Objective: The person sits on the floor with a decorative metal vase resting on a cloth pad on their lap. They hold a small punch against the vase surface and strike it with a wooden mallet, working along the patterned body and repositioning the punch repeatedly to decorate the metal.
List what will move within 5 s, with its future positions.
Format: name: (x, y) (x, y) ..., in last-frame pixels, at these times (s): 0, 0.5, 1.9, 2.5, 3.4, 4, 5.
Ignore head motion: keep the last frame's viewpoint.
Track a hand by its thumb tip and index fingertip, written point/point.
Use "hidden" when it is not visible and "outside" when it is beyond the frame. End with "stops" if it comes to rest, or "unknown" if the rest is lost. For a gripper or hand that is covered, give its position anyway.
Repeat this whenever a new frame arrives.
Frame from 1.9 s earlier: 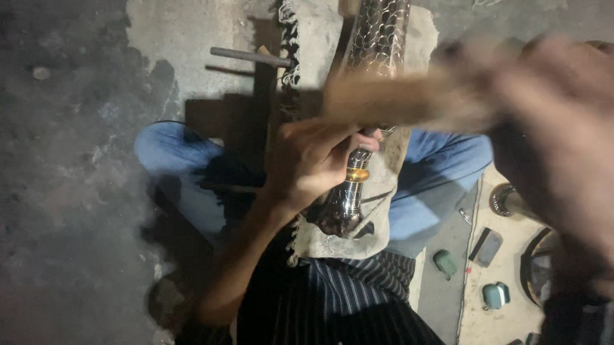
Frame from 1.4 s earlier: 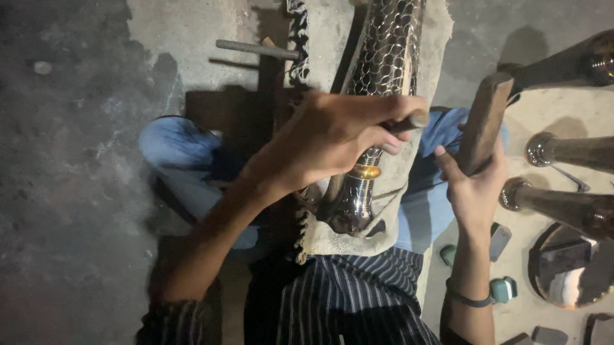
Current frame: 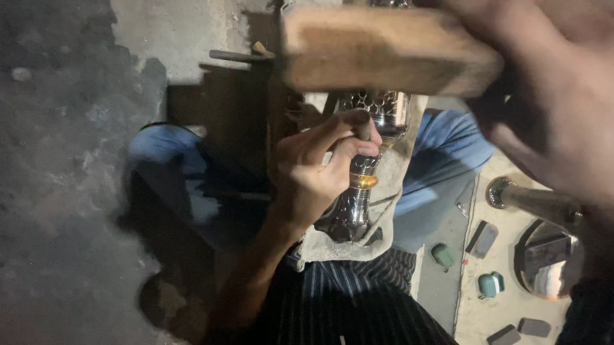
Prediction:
wooden block mallet: (422, 53) (407, 98) (396, 76) (446, 66) (359, 66) (360, 24) (350, 32)
small metal punch with red band: (364, 132) (348, 139) (351, 129) (356, 130) (322, 123) (313, 124) (324, 122)
left hand: (365, 135)/(372, 121) (350, 136)/(354, 131) (353, 131)/(354, 117) (357, 144)/(365, 119) (337, 129)/(337, 130) (324, 134)/(316, 121) (328, 123)/(329, 121)
right hand: (476, 89)/(428, 42) (472, 79)/(394, 40) (455, 81)/outside (484, 102)/(458, 40) (426, 60)/(350, 2) (434, 54)/outside (397, 46)/outside

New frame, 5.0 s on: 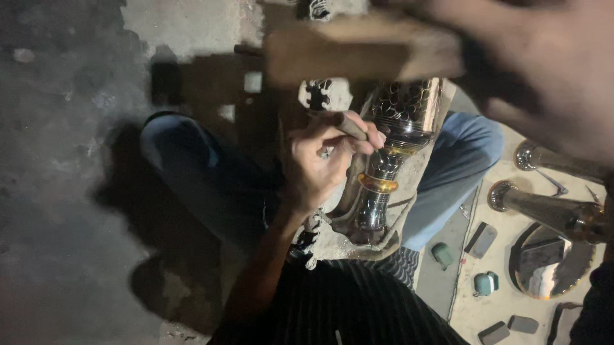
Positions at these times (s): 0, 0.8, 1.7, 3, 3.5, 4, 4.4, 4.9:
wooden block mallet: (398, 50) (396, 34) (386, 70) (351, 35) (415, 38) (405, 87) (393, 51) (512, 92)
small metal punch with red band: (357, 132) (352, 133) (353, 130) (333, 123) (350, 127) (358, 131) (350, 126) (306, 89)
left hand: (360, 133)/(363, 132) (355, 134)/(363, 131) (355, 135)/(362, 137) (346, 130)/(336, 121) (358, 131)/(361, 129) (366, 134)/(364, 129) (360, 133)/(358, 135) (324, 99)/(309, 88)
right hand: (445, 67)/(405, 14) (456, 82)/(439, 6) (452, 67)/(403, 19) (419, 39)/outside (476, 53)/outside (465, 70)/(447, 70) (479, 60)/(421, 34) (468, 120)/(487, 99)

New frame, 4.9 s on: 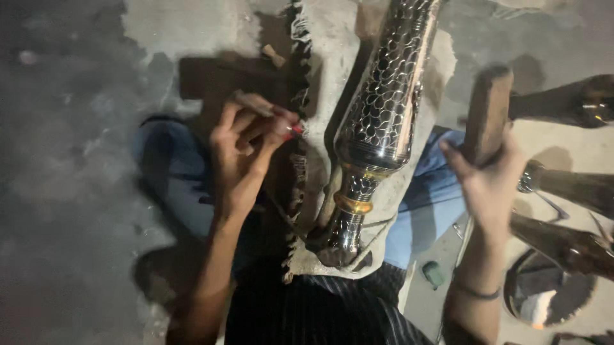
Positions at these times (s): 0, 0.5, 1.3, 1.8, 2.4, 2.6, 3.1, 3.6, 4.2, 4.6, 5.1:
wooden block mallet: (486, 123) (485, 142) (552, 89) (600, 70) (567, 141) (573, 152) (598, 190) (502, 159) (599, 147) (581, 133) outside
small metal punch with red band: (267, 114) (378, 86) (448, 115) (455, 121) (459, 149) (461, 156) (463, 179) (438, 111) (465, 152) (458, 143) (427, 125)
left hand: (284, 125)/(271, 113) (405, 126)/(398, 104) (427, 140)/(444, 110) (426, 140)/(458, 101) (409, 140)/(463, 135) (406, 126)/(474, 134) (423, 147)/(480, 159) (421, 138)/(431, 118) (414, 149)/(478, 137) (417, 144)/(456, 126) (405, 135)/(411, 114)
right hand: (442, 148)/(463, 128) (440, 158)/(461, 146) (499, 119)/(545, 81) (536, 137)/(549, 62) (543, 168)/(588, 104) (537, 172)/(585, 126) (531, 166)/(574, 150) (459, 150)/(476, 149) (537, 153)/(563, 149) (539, 154)/(587, 86) (566, 103)/outside

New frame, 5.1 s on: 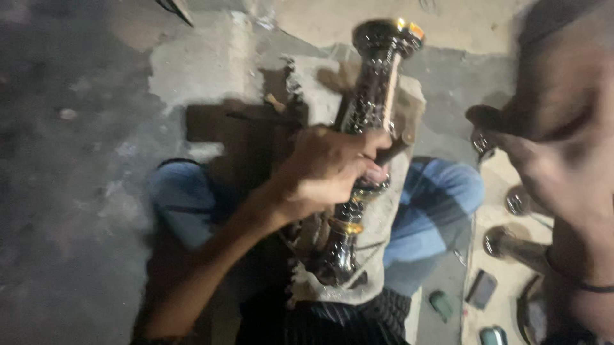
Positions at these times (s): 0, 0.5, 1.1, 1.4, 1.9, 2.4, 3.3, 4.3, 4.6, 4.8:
wooden block mallet: (556, 86) (405, 120) (294, 137) (317, 155) (463, 181) (546, 100) (400, 139) (466, 203) (428, 292) (428, 292)
small metal punch with red band: (391, 152) (358, 156) (363, 150) (366, 147) (370, 142) (382, 144) (369, 165) (197, 129) (215, 164) (224, 163)
left hand: (376, 161)/(379, 145) (350, 162)/(353, 129) (336, 179)/(336, 183) (331, 177)/(329, 180) (378, 163)/(374, 148) (374, 160)/(387, 143) (372, 170)/(366, 155) (212, 138)/(187, 118) (227, 154)/(216, 159) (235, 155)/(225, 161)
right hand: (493, 130)/(525, 81) (474, 139)/(437, 77) (410, 126)/(333, 113) (437, 142)/(368, 107) (431, 178)/(450, 163) (473, 126)/(513, 88) (476, 146)/(439, 80) (432, 218)/(453, 203) (480, 275)/(476, 270) (574, 311)/(613, 335)

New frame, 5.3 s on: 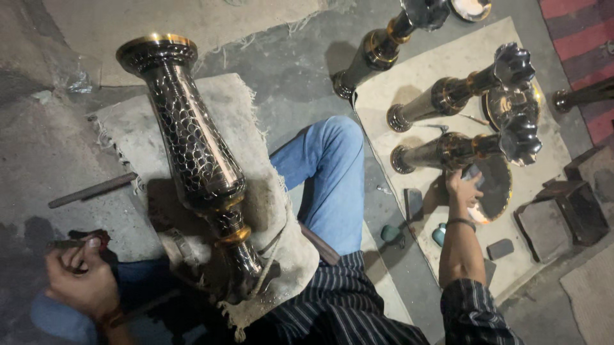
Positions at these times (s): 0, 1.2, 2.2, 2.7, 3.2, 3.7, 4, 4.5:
left hand: (90, 226)/(77, 234) (95, 220)/(78, 227) (97, 219)/(72, 222) (97, 221)/(76, 223) (93, 219)/(73, 221) (87, 215)/(64, 224) (87, 225)/(63, 227) (86, 222)/(59, 228)
right hand: (458, 152)/(497, 158) (453, 160)/(490, 166) (451, 162)/(482, 165) (452, 163)/(486, 166) (442, 166)/(472, 161) (399, 180)/(438, 167) (391, 189)/(437, 176) (390, 189)/(436, 173)

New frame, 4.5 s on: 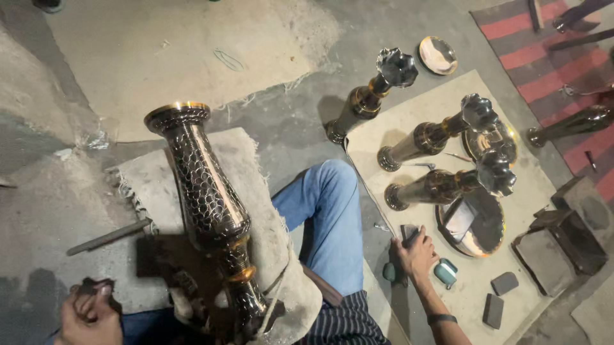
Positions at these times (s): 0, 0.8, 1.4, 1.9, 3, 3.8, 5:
wooden block mallet: (321, 286) (321, 286) (318, 254) (310, 253) (275, 137) (361, 120) (359, 198)
small metal punch with red band: (90, 289) (91, 289) (61, 311) (109, 300) (205, 189) (244, 189) (271, 213)
left hand: (103, 273)/(78, 280) (103, 276)/(81, 273) (69, 295)/(46, 298) (112, 305)/(102, 295) (201, 205)/(204, 190) (234, 204)/(242, 183) (244, 222)/(280, 197)
right hand: (386, 228)/(427, 211) (385, 227)/(422, 209) (299, 230)/(299, 212) (284, 234)/(279, 204) (281, 140)/(263, 106) (319, 149)/(346, 110) (313, 218)/(339, 194)

